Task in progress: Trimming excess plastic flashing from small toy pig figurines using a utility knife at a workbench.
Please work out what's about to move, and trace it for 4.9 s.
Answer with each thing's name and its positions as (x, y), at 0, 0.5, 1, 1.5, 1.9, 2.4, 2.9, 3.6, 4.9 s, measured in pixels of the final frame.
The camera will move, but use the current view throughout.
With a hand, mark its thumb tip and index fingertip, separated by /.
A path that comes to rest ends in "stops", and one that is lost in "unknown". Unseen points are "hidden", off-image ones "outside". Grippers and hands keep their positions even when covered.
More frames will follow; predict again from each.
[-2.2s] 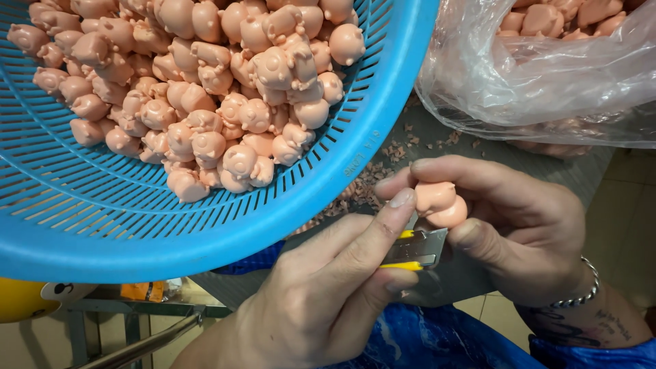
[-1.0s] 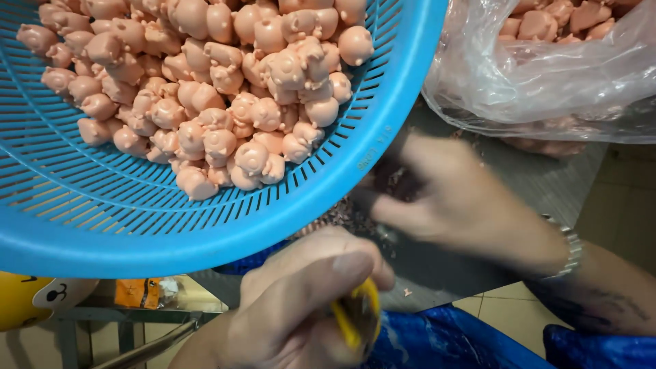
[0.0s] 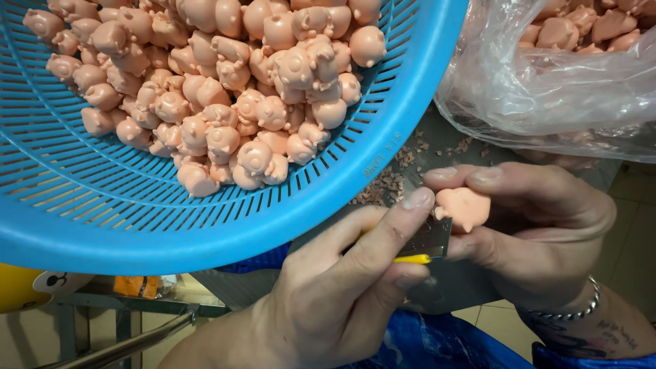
yellow utility knife: (415, 242) (408, 242) (417, 242) (421, 248) (421, 251) (419, 248) (421, 246) (419, 248) (381, 294)
pink toy pig figurine: (462, 208) (455, 224) (460, 202) (459, 212) (459, 214) (455, 214) (458, 216) (454, 213) (294, 156)
left hand: (419, 269)/(425, 207) (411, 267)/(421, 217) (416, 270)/(418, 204) (415, 271)/(424, 205) (412, 274)/(424, 211) (413, 270)/(424, 206) (415, 272)/(430, 211) (411, 275)/(422, 208) (392, 320)/(390, 239)
right hand: (457, 257)/(483, 181) (455, 259)/(478, 208) (456, 251)/(458, 165) (454, 269)/(456, 170) (452, 273)/(457, 176) (453, 258)/(451, 182) (452, 252)/(441, 195) (455, 253)/(443, 183) (425, 176)/(417, 130)

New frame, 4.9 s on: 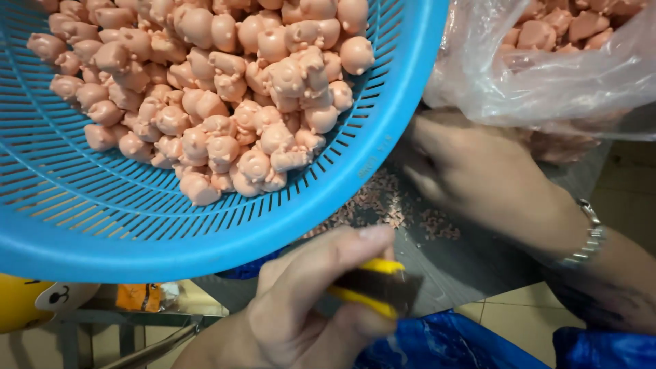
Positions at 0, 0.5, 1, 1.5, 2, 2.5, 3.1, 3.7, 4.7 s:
yellow utility knife: (375, 287) (406, 240) (405, 241) (402, 238) (403, 237) (403, 238) (401, 237) (402, 239) (406, 242)
pink toy pig figurine: hidden (441, 201) (449, 213) (452, 190) (443, 198) (442, 203) (442, 201) (441, 189) (439, 208)
left hand: (387, 311)/(382, 234) (402, 265)/(401, 204) (411, 266)/(420, 216) (403, 262)/(398, 200) (414, 258)/(428, 214) (409, 260)/(426, 218) (403, 257)/(422, 216) (401, 264)/(409, 212) (406, 261)/(400, 207)
right hand: (417, 175)/(407, 131) (442, 241)/(428, 174) (436, 240)/(432, 182) (453, 214)/(442, 155) (472, 207)/(437, 162) (470, 215)/(440, 166) (445, 226)/(444, 174) (457, 210)/(442, 143) (449, 235)/(445, 185)

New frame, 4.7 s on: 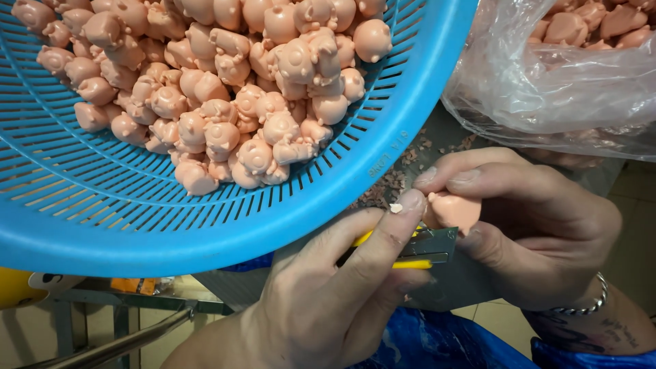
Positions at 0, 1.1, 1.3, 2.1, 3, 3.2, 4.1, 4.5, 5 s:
yellow utility knife: (418, 248) (408, 245) (405, 241) (384, 235) (379, 255) (382, 260) (380, 259) (378, 255) (377, 252)
pink toy pig figurine: (453, 211) (451, 210) (450, 214) (440, 220) (425, 236) (422, 236) (423, 230) stops
left hand: (417, 268)/(415, 211) (410, 264)/(419, 218) (412, 259)/(414, 216) (370, 258)/(386, 204) (414, 262)/(397, 245) (417, 262)/(401, 249) (416, 259)/(391, 248) (416, 258)/(390, 243) (416, 256)/(385, 245)
right hand: (461, 241)/(461, 188) (452, 237)/(461, 187) (448, 236)/(453, 191) (450, 244)/(447, 196) (437, 254)/(432, 211) (437, 252)/(433, 211) (432, 252)/(435, 208) stops

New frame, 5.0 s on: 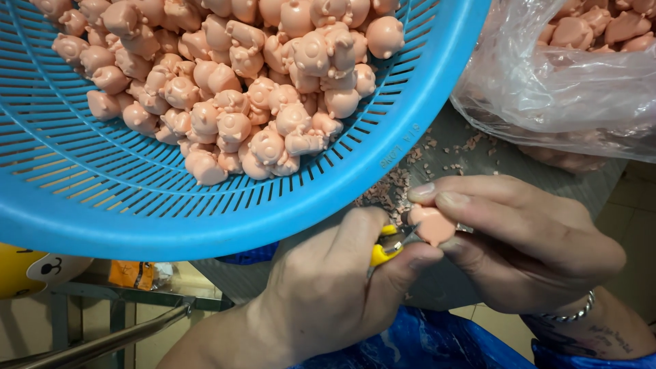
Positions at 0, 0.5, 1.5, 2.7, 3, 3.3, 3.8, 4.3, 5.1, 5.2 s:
yellow utility knife: (386, 245) (382, 265) (375, 261) (355, 253) (365, 254) (365, 255) (369, 257) (385, 245) (382, 255) (388, 251)
left hand: (426, 249)/(394, 238) (430, 271)/(396, 246) (434, 269)/(388, 254) (415, 255)/(408, 224) (418, 252)/(413, 207) (409, 252)/(410, 201) (416, 253)/(410, 208) (430, 256)/(394, 227) (435, 257)/(392, 247) (434, 258)/(396, 245)
right hand: (439, 245)/(447, 204) (454, 232)/(442, 181) (471, 218)/(441, 178) (463, 248)/(458, 196) (457, 242)/(466, 172) (445, 247)/(449, 216) (449, 253)/(429, 201) (455, 249)/(452, 197) (445, 248)/(449, 202) (442, 252)/(447, 200)

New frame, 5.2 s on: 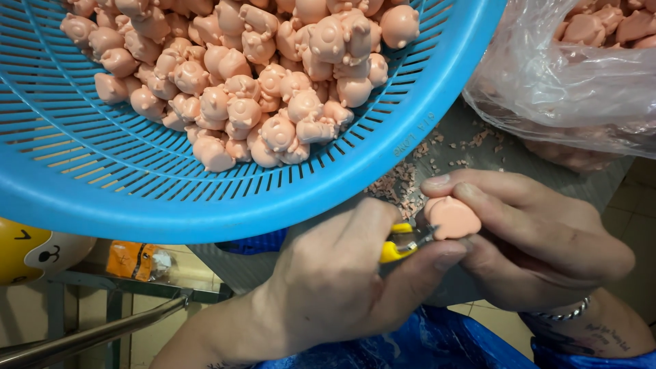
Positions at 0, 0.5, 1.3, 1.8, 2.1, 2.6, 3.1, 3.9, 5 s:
yellow utility knife: (400, 242) (401, 248) (407, 250) (403, 249) (398, 237) (392, 259) (381, 255) (362, 271) (369, 280)
pink toy pig figurine: (451, 216) (452, 215) (449, 212) (448, 212) (450, 218) (452, 209) (451, 219) (442, 190) (389, 9)
left hand: (448, 249)/(408, 236) (447, 248)/(402, 252) (451, 251)/(406, 253) (455, 250)/(400, 255) (461, 253)/(399, 233) (449, 258)/(416, 245) (444, 254)/(411, 255) (419, 281)/(397, 269) (420, 289)/(394, 281)
right hand: (451, 246)/(459, 194) (448, 244)/(459, 201) (446, 235)/(458, 194) (438, 242)/(455, 194) (445, 251)/(458, 203) (465, 232)/(458, 170) (469, 235)/(451, 186) (478, 188)/(436, 145) (531, 101)/(510, 40)

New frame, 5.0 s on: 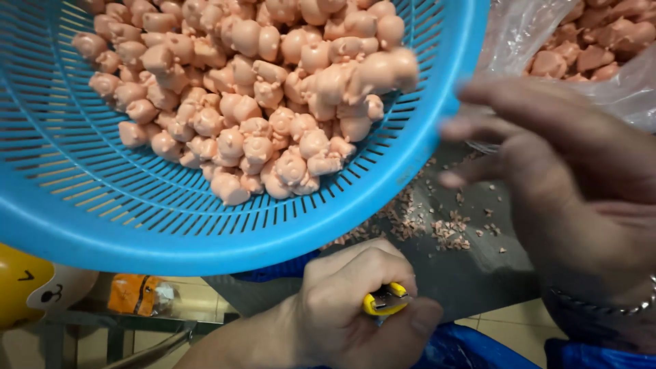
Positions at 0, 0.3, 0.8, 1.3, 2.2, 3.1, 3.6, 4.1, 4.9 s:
yellow utility knife: (386, 300) (389, 330) (388, 311) (444, 289) (471, 253) (466, 258) (469, 254) (466, 251) (477, 254)
pink toy pig figurine: (387, 70) (387, 84) stops
pink toy pig figurine: hidden hidden hidden (440, 193) (493, 222) (493, 232) (493, 226) (486, 226) (495, 208)
left hand: (432, 306)/(409, 300) (439, 335)/(422, 319) (406, 341)/(423, 290) (461, 318)/(466, 251) (480, 280)/(478, 217) (477, 285)/(489, 236) (485, 282)/(489, 233) (483, 274)/(486, 228) (486, 282)/(479, 203)
right hand: (511, 141)/(488, 93) (412, 177)/(415, 155) (413, 199)/(396, 143) (446, 229)/(439, 170) (480, 255)/(503, 204) (488, 262)/(516, 215) (477, 239)/(517, 215) (476, 249)/(513, 219) (518, 259)/(503, 176)

